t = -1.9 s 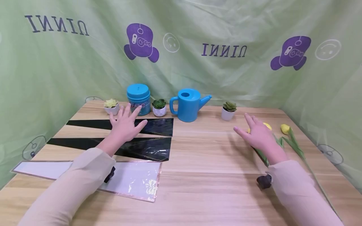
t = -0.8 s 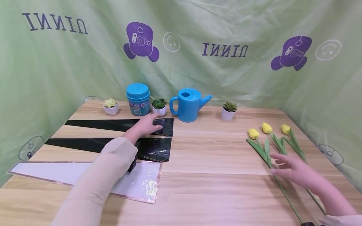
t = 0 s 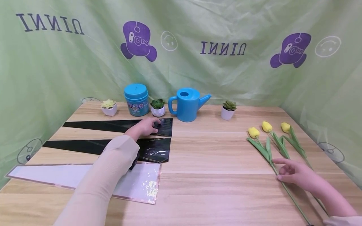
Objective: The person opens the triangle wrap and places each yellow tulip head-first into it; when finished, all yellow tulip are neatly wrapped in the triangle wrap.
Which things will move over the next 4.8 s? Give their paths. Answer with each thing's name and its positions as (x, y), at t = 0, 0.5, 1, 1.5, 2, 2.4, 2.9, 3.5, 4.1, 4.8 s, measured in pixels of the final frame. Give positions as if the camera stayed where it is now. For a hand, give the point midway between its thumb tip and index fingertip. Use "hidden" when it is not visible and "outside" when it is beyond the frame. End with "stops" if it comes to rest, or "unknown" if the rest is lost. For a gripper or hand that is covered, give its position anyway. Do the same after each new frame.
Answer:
yellow tulip: (271, 163) (269, 163) (269, 163) (269, 161) (270, 145) (257, 134) (245, 119) (228, 118) (210, 122) (195, 124)
right hand: (277, 170) (275, 171) (276, 171) (274, 166) (271, 152) (255, 137) (241, 122) (219, 120) (200, 122) (184, 126)

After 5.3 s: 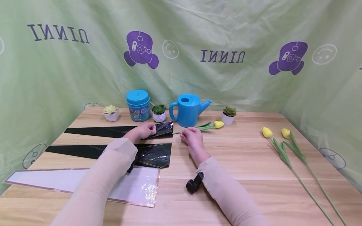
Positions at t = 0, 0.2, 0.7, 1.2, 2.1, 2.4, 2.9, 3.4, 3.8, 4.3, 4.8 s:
yellow tulip: (191, 130) (191, 130) (191, 130) (191, 130) (191, 132) (190, 131) (185, 130) (178, 131) (172, 132) (168, 134) (166, 134)
right hand: (185, 129) (187, 128) (197, 123) (199, 125) (201, 131) (200, 130) (194, 130) (187, 131) (180, 132) (176, 132) (181, 128)

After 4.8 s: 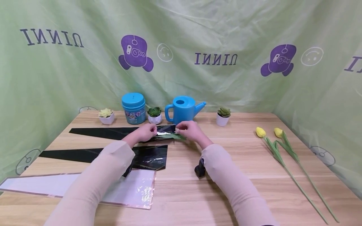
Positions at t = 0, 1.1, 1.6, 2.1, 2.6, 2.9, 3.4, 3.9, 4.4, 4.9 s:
yellow tulip: (162, 136) (161, 136) (157, 136) (157, 137) (157, 136) (155, 134) (150, 135) (145, 135) (140, 134) (138, 134)
right hand: (176, 130) (184, 135) (178, 136) (180, 136) (184, 134) (182, 131) (177, 132) (171, 133) (168, 133) (166, 132)

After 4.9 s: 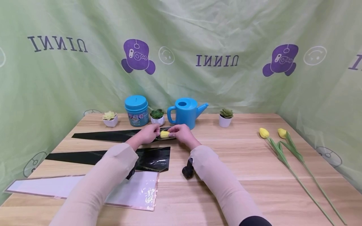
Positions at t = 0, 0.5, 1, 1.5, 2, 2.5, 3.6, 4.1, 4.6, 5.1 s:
yellow tulip: (288, 166) (288, 166) (288, 166) (288, 166) (288, 166) (288, 166) (287, 168) (288, 164) (287, 147) (276, 140)
left hand: (159, 134) (159, 134) (155, 136) (155, 146) (146, 155) (143, 158) stops
right hand: (168, 133) (169, 133) (195, 130) (233, 140) (273, 157) (294, 169) (295, 175) (296, 173) (290, 159) (271, 148)

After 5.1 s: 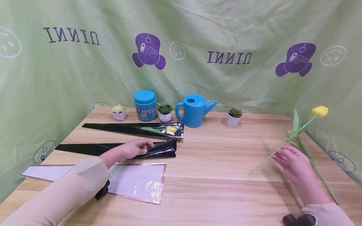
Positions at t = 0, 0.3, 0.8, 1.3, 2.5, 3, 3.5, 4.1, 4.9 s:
yellow tulip: (288, 142) (271, 139) (242, 138) (221, 139) (192, 147) (194, 152) stops
right hand: (281, 150) (260, 144) (231, 141) (210, 141) (177, 153) (184, 146) (199, 142) (203, 152) (205, 150)

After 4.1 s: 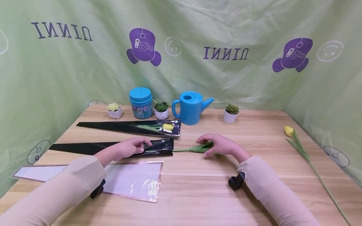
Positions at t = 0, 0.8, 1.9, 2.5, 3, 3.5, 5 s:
yellow tulip: (191, 149) (191, 149) (175, 148) (169, 148) (169, 150) (170, 149) (155, 149)
black triangular flower wrap: (126, 148) (127, 148) (131, 149) (131, 149) stops
left hand: (146, 149) (147, 149) (151, 149) (151, 149) (152, 150) (152, 149) (154, 148)
right hand: (200, 150) (202, 148) (185, 146) (179, 146) (182, 150) (192, 152) (179, 147)

